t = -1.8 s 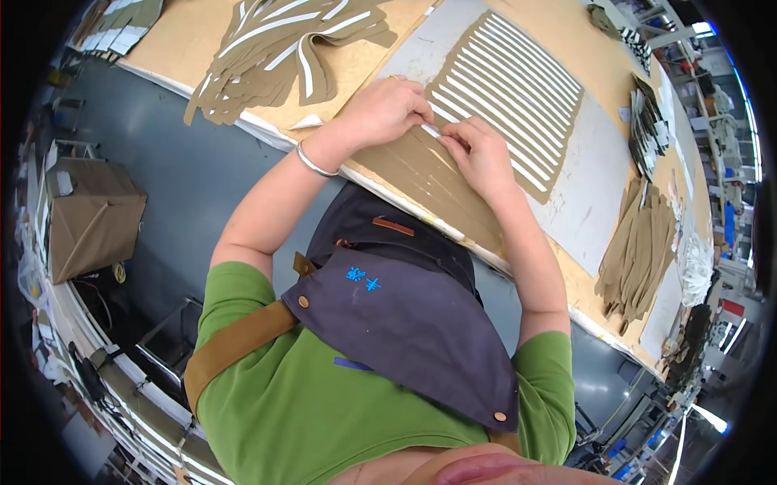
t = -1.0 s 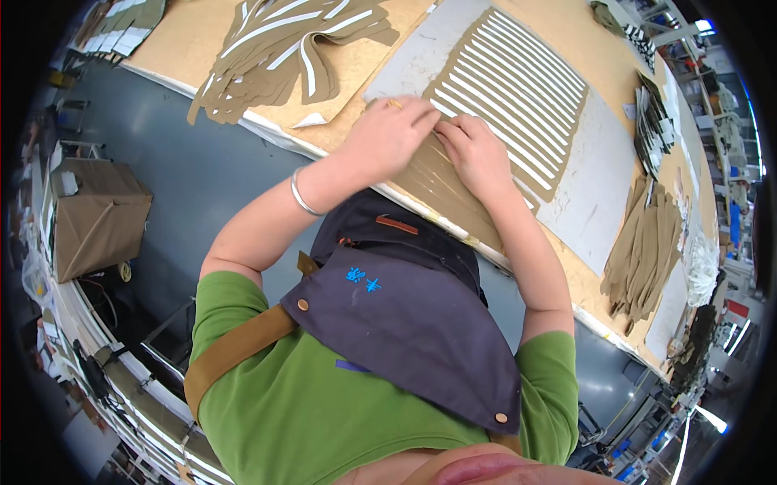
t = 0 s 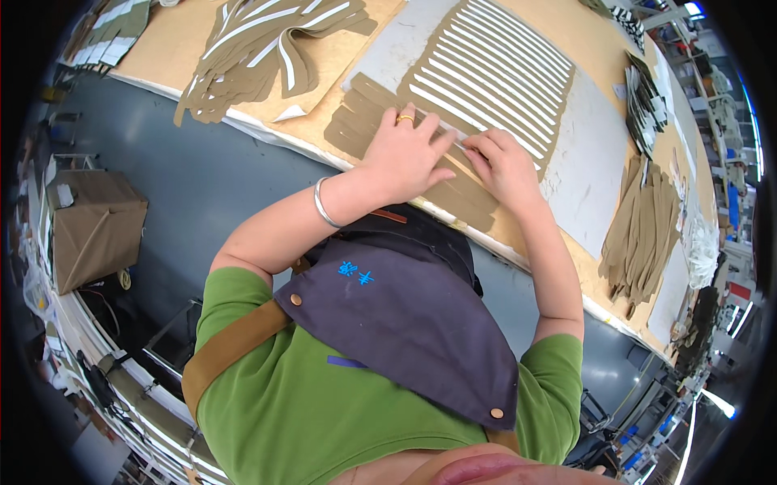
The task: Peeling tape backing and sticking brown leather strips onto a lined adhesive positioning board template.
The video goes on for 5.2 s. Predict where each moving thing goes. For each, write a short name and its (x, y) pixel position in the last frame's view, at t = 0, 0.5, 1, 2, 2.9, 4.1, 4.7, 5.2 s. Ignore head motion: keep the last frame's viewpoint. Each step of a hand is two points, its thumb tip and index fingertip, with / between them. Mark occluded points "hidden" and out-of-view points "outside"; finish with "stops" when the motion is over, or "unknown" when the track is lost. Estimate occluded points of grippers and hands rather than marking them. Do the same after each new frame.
left hand: (444, 170)/(446, 129) (452, 181)/(454, 134) (462, 192)/(481, 153) (411, 151)/(414, 108) (349, 252)/(375, 232) (393, 208)/(396, 200) (395, 211)/(396, 201) (381, 219)/(383, 208)
right hand: (468, 154)/(469, 145) (471, 154)/(472, 146) (495, 171)/(493, 162) (505, 183)/(489, 158) (522, 198)/(514, 188) (514, 196)/(508, 188) stops

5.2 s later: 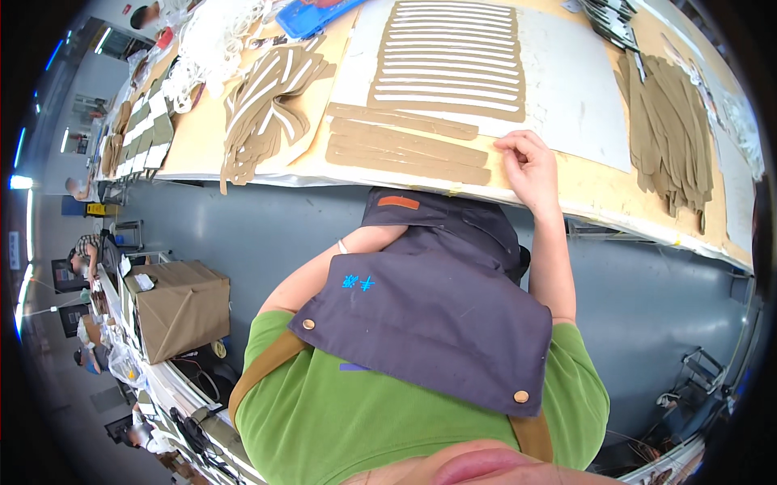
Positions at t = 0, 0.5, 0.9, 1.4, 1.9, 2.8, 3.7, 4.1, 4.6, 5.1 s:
pink thread snips: hidden (346, 156) (504, 139) (497, 131) (495, 126) (481, 138) (476, 135) (467, 132) (460, 130) (445, 121)
left hand: (413, 219)/(414, 210) (356, 157)/(366, 135) (474, 187)/(481, 155) (468, 141)/(470, 138) (456, 144)/(454, 139) (459, 170)/(465, 145) (458, 175)/(463, 147) (458, 181)/(461, 149) (460, 181)/(461, 149) (441, 180)/(440, 144)
right hand: (510, 150)/(499, 145) (477, 170)/(471, 154) (511, 127)/(479, 134) (492, 137)/(493, 131) (488, 135)/(494, 126) (478, 142)/(479, 133) (470, 140)/(472, 130) (460, 137)/(461, 126) (452, 133)/(455, 124) (436, 127)/(440, 117)

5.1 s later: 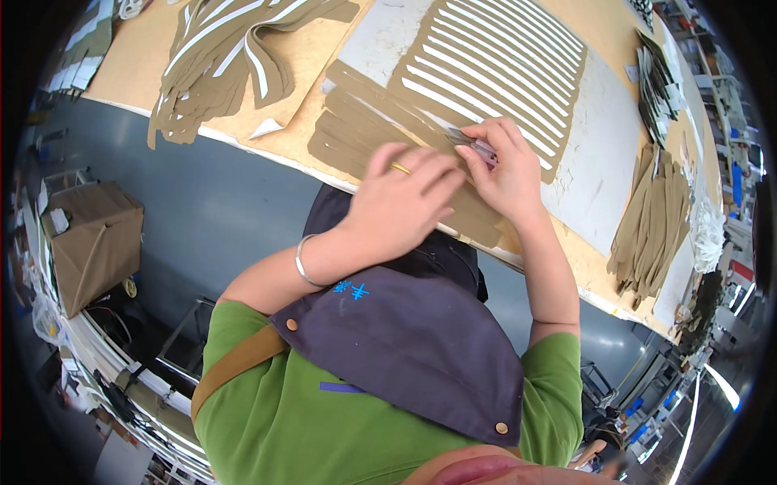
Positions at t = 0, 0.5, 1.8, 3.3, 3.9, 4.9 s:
brown leather strip with white tape: (413, 119) (410, 121) (413, 119) (425, 119) (431, 126) (424, 124)
pink thread snips: (474, 144) (455, 140) (446, 131) hidden hidden hidden
left hand: (443, 211)/(461, 175) (423, 189)/(429, 152) (423, 190)/(431, 153) (342, 223)/(338, 211) (423, 124)/(410, 116) (477, 163)/(472, 156)
right hand: (460, 146)/(469, 135) (441, 141)/(448, 130) (432, 130)/(441, 119) (357, 228)/(354, 223) (492, 172)/(498, 161) (486, 178)/(495, 164)

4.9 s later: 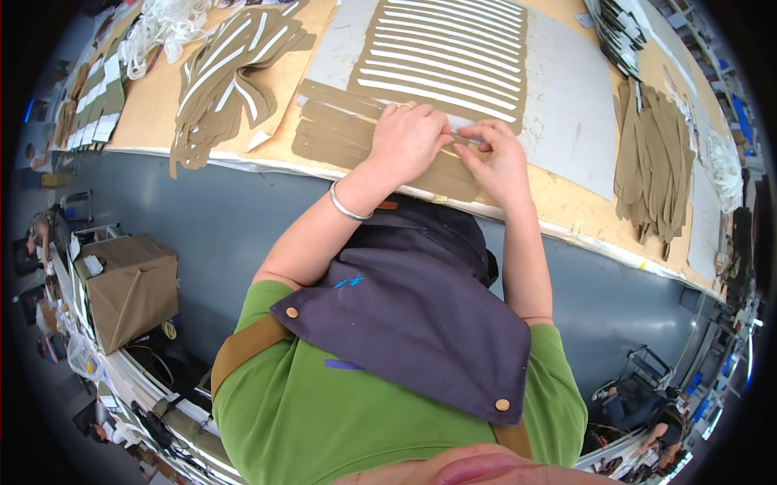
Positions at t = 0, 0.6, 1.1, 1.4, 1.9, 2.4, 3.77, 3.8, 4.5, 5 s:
brown leather strip with white tape: (391, 115) (393, 116) (372, 96) (366, 98) (381, 124) (369, 135) (376, 134) stops
brown leather strip with white tape: (438, 98) (438, 98) (438, 98) (438, 98) (438, 98) (438, 98) (432, 90) (428, 90) (445, 112) (390, 110)
left hand: (446, 137)/(440, 131) (211, 211)/(204, 217) (341, 85)/(348, 77) (332, 96)/(337, 92) (259, 86)/(240, 50) (314, 132)/(352, 109) (393, 99)/(389, 73) (402, 108)/(397, 80) (366, 95)/(375, 85) (363, 102)/(370, 92)
right hand: (458, 148)/(464, 133) (467, 146)/(466, 131) (405, 101)/(405, 94) (403, 99)/(400, 90) (395, 130)/(400, 117) (437, 170)/(441, 152) (513, 111)/(518, 104) (460, 106)/(465, 97) (521, 152)/(528, 137) (388, 107)/(391, 96)

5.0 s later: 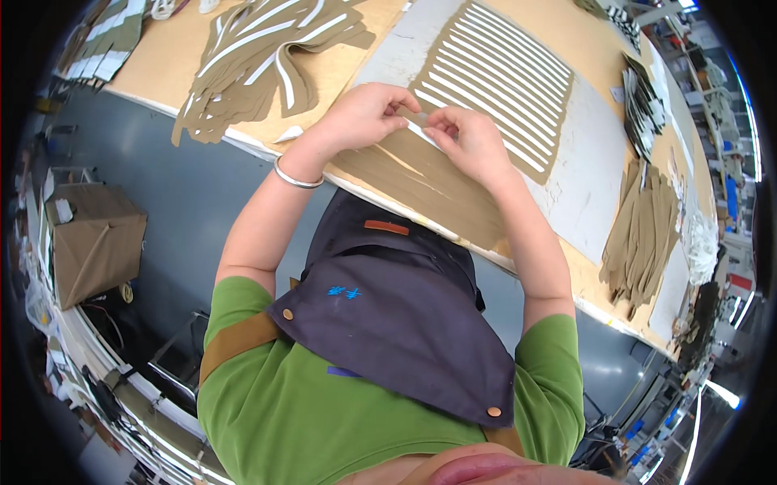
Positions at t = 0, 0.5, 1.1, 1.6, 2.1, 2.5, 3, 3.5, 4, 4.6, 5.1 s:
brown leather strip with white tape: (427, 137) (417, 129) (413, 131) (432, 137) (435, 134) (433, 132) (426, 126) (425, 131) (429, 133) (430, 134) (438, 139)
left hand: (405, 122)/(413, 113) (400, 118)/(406, 115) (373, 110)/(390, 99) (413, 152)/(418, 114) (398, 131)/(385, 87) (390, 140)/(374, 98) (451, 173)/(452, 127) (466, 204)/(472, 153) (477, 209)/(496, 169) (476, 210)/(496, 173) (422, 151)/(426, 120)
right hand: (428, 134)/(432, 124) (427, 137)/(428, 129) (440, 143)/(426, 127) (454, 150)/(452, 138) (457, 155)/(458, 145) (461, 152)/(460, 144) (463, 152)/(463, 142) (493, 175)/(493, 166) (508, 187)/(504, 175) (523, 194)/(510, 175) (508, 185)/(508, 173)

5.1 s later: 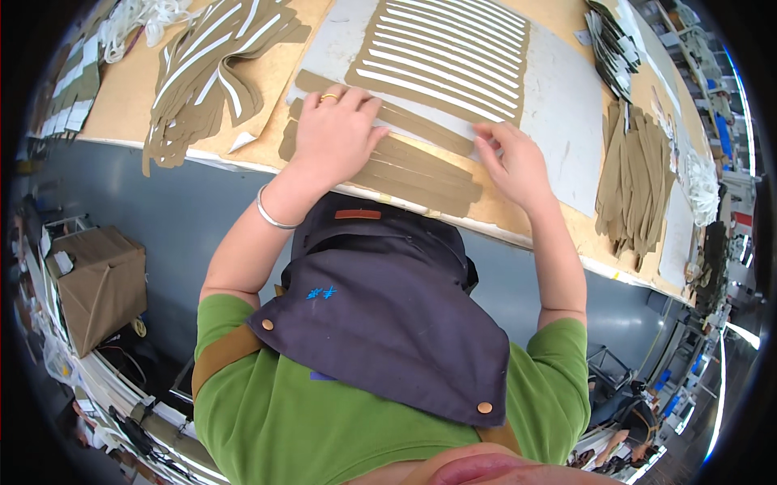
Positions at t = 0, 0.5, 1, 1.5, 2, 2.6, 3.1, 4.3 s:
brown leather strip with white tape: (393, 115) (409, 139) (385, 163) stops
brown leather strip with white tape: (435, 95) (435, 95) (437, 98) (431, 99) outside (447, 129) (394, 100) (392, 110)
left hand: (378, 130)/(376, 99) (359, 131)/(391, 101) (394, 98)/(404, 87) (470, 104)/(468, 105) (209, 8)/(209, 4) (374, 106)/(379, 89) (382, 102)/(381, 90) (375, 127)/(387, 96)
right hand: (477, 149)/(475, 136) (494, 167)/(505, 164) (475, 114)/(476, 107) (522, 123)/(513, 116) (516, 112)/(516, 96) (526, 152)/(528, 138) (394, 113)/(407, 102) (404, 111)/(396, 99)

